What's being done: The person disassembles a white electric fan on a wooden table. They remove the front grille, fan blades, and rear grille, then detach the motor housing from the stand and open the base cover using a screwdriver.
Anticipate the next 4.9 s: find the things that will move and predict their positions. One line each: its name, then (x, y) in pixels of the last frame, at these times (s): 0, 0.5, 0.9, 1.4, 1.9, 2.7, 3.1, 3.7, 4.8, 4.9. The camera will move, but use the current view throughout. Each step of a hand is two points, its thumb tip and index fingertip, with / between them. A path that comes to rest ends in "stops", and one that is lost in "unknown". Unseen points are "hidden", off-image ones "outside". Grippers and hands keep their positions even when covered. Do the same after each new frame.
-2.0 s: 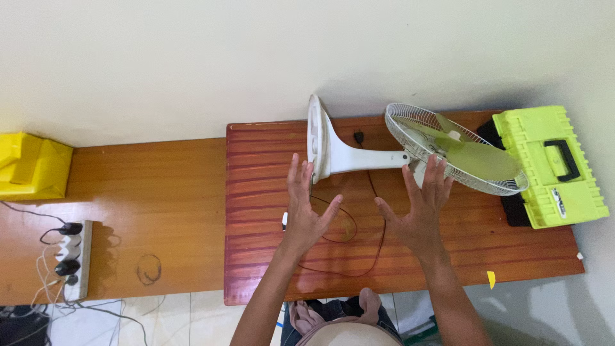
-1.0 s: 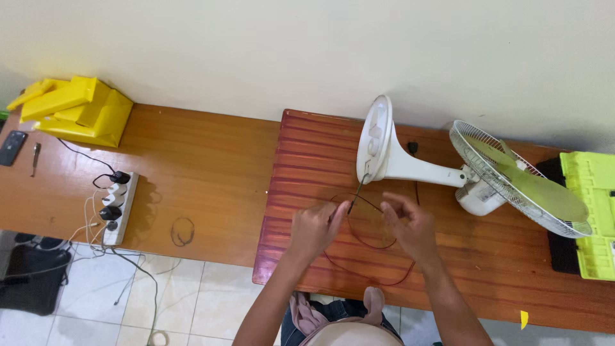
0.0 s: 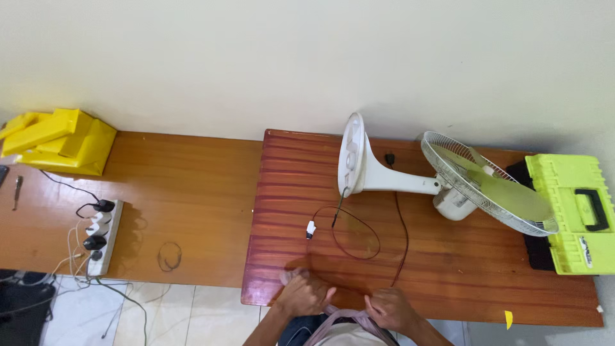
left hand: (332, 291)/(318, 297) (323, 315)/(307, 320) (343, 293)/(345, 274) outside outside/(339, 344) (344, 339)/(343, 332) (325, 339)/(324, 330) (354, 331)/(326, 337) (288, 316)/(298, 309) (288, 309)/(298, 306)
right hand: (365, 301)/(378, 311) (381, 304)/(388, 307) (367, 283)/(364, 275) (359, 344)/(359, 339) outside/(364, 342) outside/(373, 345) (374, 342)/(379, 342) (371, 330)/(386, 332) (524, 278)/(515, 266) (514, 279)/(506, 267)

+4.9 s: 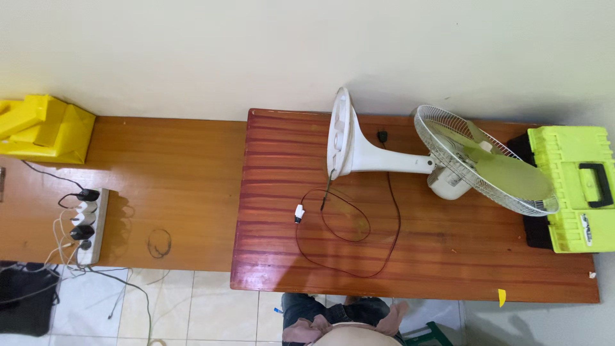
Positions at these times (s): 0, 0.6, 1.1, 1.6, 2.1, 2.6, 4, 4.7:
white electric fan: (430, 164) (430, 164) (430, 164) (430, 164) (429, 169) (419, 180) (393, 195) (338, 192)
green three-blade propeller: (483, 157) (483, 157) (483, 157) (483, 157) (485, 158) (480, 173) (458, 202) (396, 210)
white round blade cap: (485, 146) (485, 146) (485, 146) (485, 146) (490, 149) (485, 169) (466, 204) (400, 216)
left hand: (276, 299)/(287, 296) (293, 284)/(297, 278) (309, 253)/(306, 241) (379, 189)/(383, 199) (344, 154)/(322, 131) (321, 190)/(317, 195) (359, 201)/(364, 180) (310, 199)/(315, 177)
right hand: (507, 264)/(500, 252) (485, 268)/(483, 256) (469, 241)/(476, 225) (455, 198)/(453, 195) (475, 203)/(482, 192) (437, 237)/(447, 225) (399, 259)/(394, 230) (328, 252)/(328, 229)

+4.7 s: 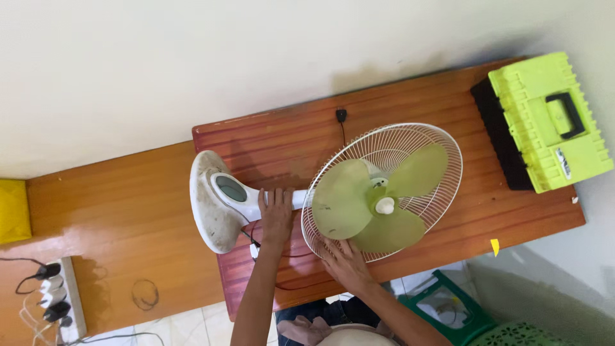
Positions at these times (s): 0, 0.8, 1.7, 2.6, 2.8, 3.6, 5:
green three-blade propeller: (381, 200) (383, 199) (371, 192) (378, 191) (375, 189) (374, 188) (379, 180)
white round blade cap: (385, 206) (389, 204) (376, 197) (379, 195) (377, 194) (378, 195) (383, 184)
left hand: (291, 211)/(290, 188) (303, 205)/(298, 189) (298, 188)/(297, 178) (320, 205)/(304, 190) (346, 214)/(333, 198) (280, 206)/(258, 202) (362, 235)/(375, 214)
right hand: (324, 261)/(318, 239) (379, 259)/(371, 249) (391, 205)/(392, 195) (379, 212)/(381, 192) (373, 203)/(380, 190) (368, 202)/(383, 195) (374, 187)/(389, 190)

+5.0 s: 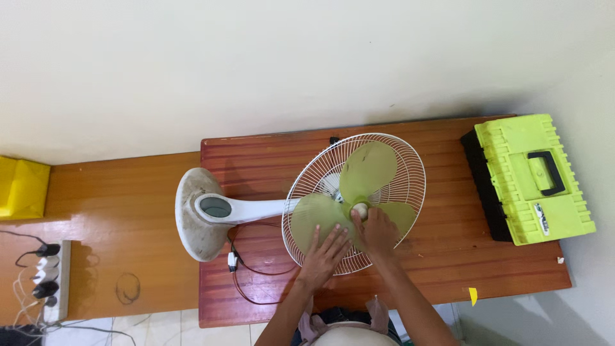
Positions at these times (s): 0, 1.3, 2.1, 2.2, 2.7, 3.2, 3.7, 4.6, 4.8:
left hand: (336, 258)/(351, 238) (325, 248)/(339, 238) (333, 259)/(348, 242) (339, 261)/(353, 246) (329, 223)/(321, 201) (327, 255)/(332, 231) (316, 245)/(328, 232) (332, 252)/(329, 233) (331, 239)/(324, 221)
right hand: (353, 213)/(368, 218) (353, 217)/(368, 214) (357, 211)/(372, 215) (358, 209)/(368, 211) (352, 215)/(367, 218) (363, 223)/(362, 208) (357, 224)/(365, 207) (363, 229)/(353, 216) (362, 227)/(362, 212)

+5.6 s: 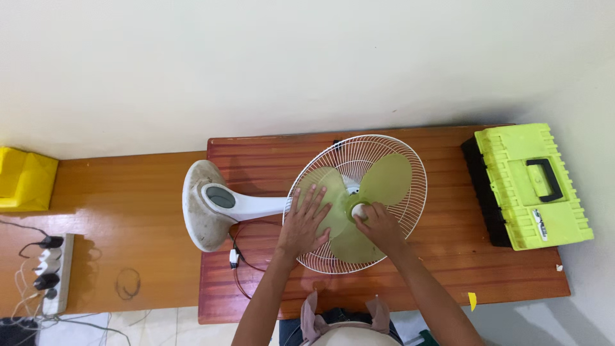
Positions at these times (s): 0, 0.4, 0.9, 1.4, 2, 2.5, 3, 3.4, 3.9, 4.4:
right hand: (357, 220)/(358, 210) (357, 223)/(356, 212) (359, 226)/(355, 213) (355, 221)/(364, 206) (363, 225)/(362, 210) (375, 225)/(361, 211) (374, 225)/(360, 211) (361, 227)/(364, 211) stops

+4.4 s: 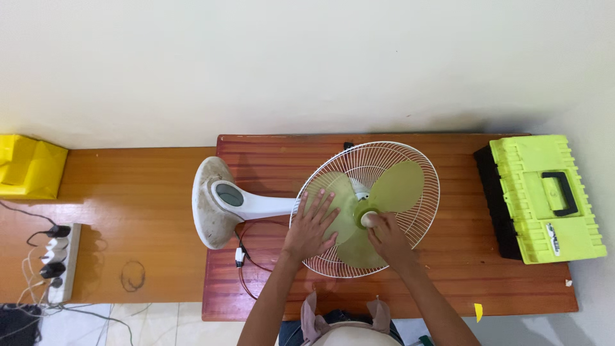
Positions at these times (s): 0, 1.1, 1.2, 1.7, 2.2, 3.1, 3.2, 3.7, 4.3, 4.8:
white round blade cap: (369, 220) (376, 231) (374, 235) (357, 243) (378, 236) (408, 247) (413, 246) (451, 237) stops
left hand: (337, 233)/(338, 206) (342, 238)/(341, 214) (352, 244)/(348, 224) (349, 248)/(350, 242) (349, 247)/(350, 240) (403, 250)/(402, 243) (407, 251)/(407, 245) (404, 266)/(406, 258) (360, 247)/(361, 237) (307, 222)/(304, 204)
right hand: (366, 231)/(370, 216) (373, 242)/(381, 232) (370, 247)/(379, 236) (364, 251)/(366, 235) (387, 240)/(387, 233) (413, 259)/(417, 245) (412, 259)/(417, 243) (447, 240)/(454, 233) (438, 231)/(445, 225) (379, 216)/(379, 210)

